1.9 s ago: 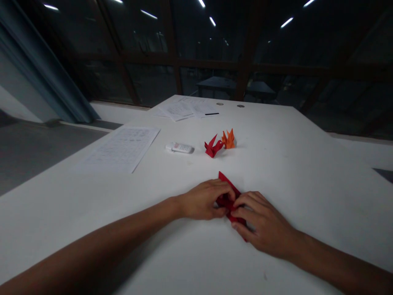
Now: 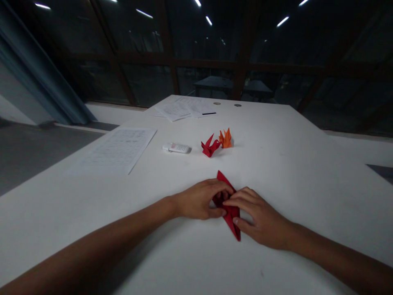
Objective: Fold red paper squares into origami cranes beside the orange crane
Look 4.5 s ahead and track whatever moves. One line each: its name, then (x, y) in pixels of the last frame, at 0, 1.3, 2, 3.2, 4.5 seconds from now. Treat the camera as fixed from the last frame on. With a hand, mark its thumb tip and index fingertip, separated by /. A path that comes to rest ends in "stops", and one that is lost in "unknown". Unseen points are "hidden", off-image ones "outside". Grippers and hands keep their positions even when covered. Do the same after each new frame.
partly folded red origami paper: (230, 208) (228, 194) (234, 193) (235, 201) (225, 190)
left hand: (224, 213)/(235, 199) (215, 190)/(230, 189) (221, 196)/(220, 194) (221, 206)/(222, 203) (222, 180)/(221, 180)
right hand: (236, 218)/(223, 206) (237, 208)/(232, 205) (244, 193)/(243, 176) (244, 191)/(242, 179) (238, 202)/(232, 202)

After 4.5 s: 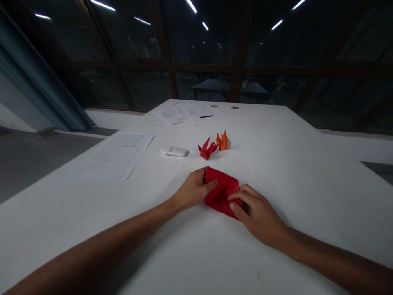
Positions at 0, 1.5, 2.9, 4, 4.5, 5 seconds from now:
partly folded red origami paper: (222, 192) (215, 202) (221, 189) (221, 202) (224, 205) (224, 197)
left hand: (218, 183)/(217, 183) (221, 180)/(215, 183) (215, 201)/(219, 162) (221, 186)/(218, 168) (219, 191)/(220, 176) (217, 192)/(222, 182)
right hand: (234, 204)/(228, 204) (225, 233)/(215, 208) (236, 214)/(235, 219) (232, 202)/(232, 194) (236, 200)/(234, 196) (234, 203)/(228, 199)

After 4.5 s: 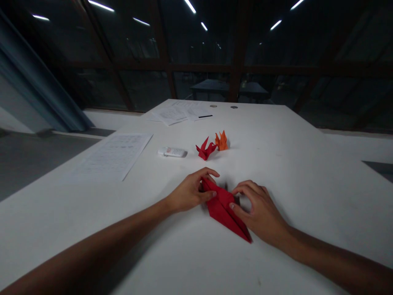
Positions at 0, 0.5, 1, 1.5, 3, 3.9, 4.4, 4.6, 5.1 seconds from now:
partly folded red origami paper: (223, 207) (223, 199) (227, 205) (223, 202) (226, 209) (224, 200) (222, 202) (225, 200) (226, 198)
left hand: (218, 193)/(218, 177) (215, 194)/(221, 184) (217, 198)/(228, 189) (220, 218)/(226, 197) (223, 213)/(226, 191) (221, 203)/(223, 188) (208, 214)/(226, 197) (219, 214)/(218, 204) (222, 207)/(219, 205)
right hand: (235, 203)/(233, 198) (233, 206)/(227, 201) (225, 220)/(224, 204) (230, 216)/(229, 211) (236, 207)/(236, 207) (239, 206)/(236, 210) (238, 208)/(229, 204) (235, 210)/(233, 213) (231, 208)/(232, 212)

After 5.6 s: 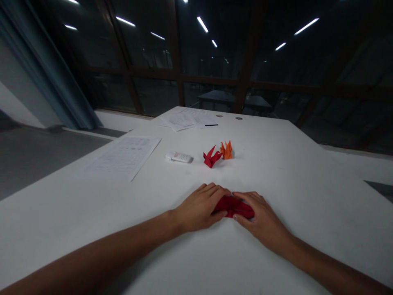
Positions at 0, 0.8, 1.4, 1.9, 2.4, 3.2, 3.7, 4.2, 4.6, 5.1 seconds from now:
partly folded red origami paper: (232, 206) (229, 209) (231, 210) (231, 210) (231, 213) (233, 189) (237, 201) (236, 203) (235, 204) (237, 206)
left hand: (226, 213)/(231, 198) (225, 214)/(229, 199) (227, 214)/(228, 212) (227, 214)/(229, 212) (229, 220)/(231, 214) (225, 187)/(214, 180) (242, 210)/(234, 210) (236, 203)/(229, 198) (234, 203)/(230, 177) (232, 217)/(242, 198)
right hand: (236, 213)/(232, 196) (235, 215)/(230, 212) (237, 214)/(235, 211) (237, 215)/(232, 212) (236, 217)/(232, 211) (243, 194)/(244, 195) (240, 202)/(245, 196) (240, 200)/(240, 202) (240, 200)/(241, 200) (242, 199)/(242, 205)

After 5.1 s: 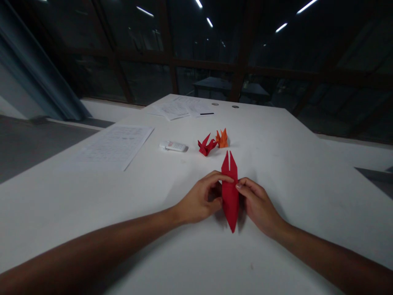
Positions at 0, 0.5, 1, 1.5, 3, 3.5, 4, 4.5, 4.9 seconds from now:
left hand: (225, 202)/(235, 184) (228, 187)/(229, 191) (227, 188)/(229, 168) (224, 188)/(229, 180) (227, 190)/(227, 176) (229, 194)/(228, 176) (229, 195)/(230, 184) (230, 194)/(229, 184) (230, 193)/(222, 189)
right hand: (236, 185)/(235, 191) (238, 186)/(235, 184) (233, 194)/(238, 175) (238, 186)/(245, 177) (236, 190)/(235, 181) (236, 187)/(236, 187) (238, 193)/(236, 191) (236, 199)/(238, 191) (233, 203)/(239, 191)

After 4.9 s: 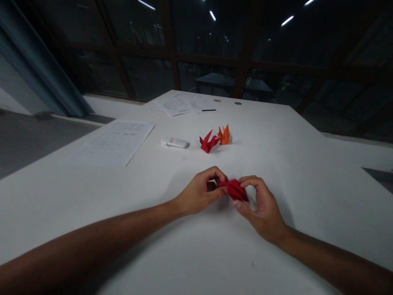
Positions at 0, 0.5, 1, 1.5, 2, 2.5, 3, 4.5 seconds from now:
partly folded red origami paper: (235, 190) (233, 194) (233, 195) (233, 182) (232, 174) (230, 171) stops
left hand: (232, 190)/(224, 186) (232, 192)/(223, 189) (231, 190)/(230, 175) (227, 182)/(225, 171) (223, 172)/(217, 170) (222, 168)/(217, 168) stops
right hand: (235, 200)/(241, 188) (241, 192)/(241, 189) (240, 188)/(239, 185) (246, 179)/(240, 176) (251, 176)/(243, 175) (248, 182)/(249, 176) (246, 184)/(250, 176) (247, 181)/(243, 177)

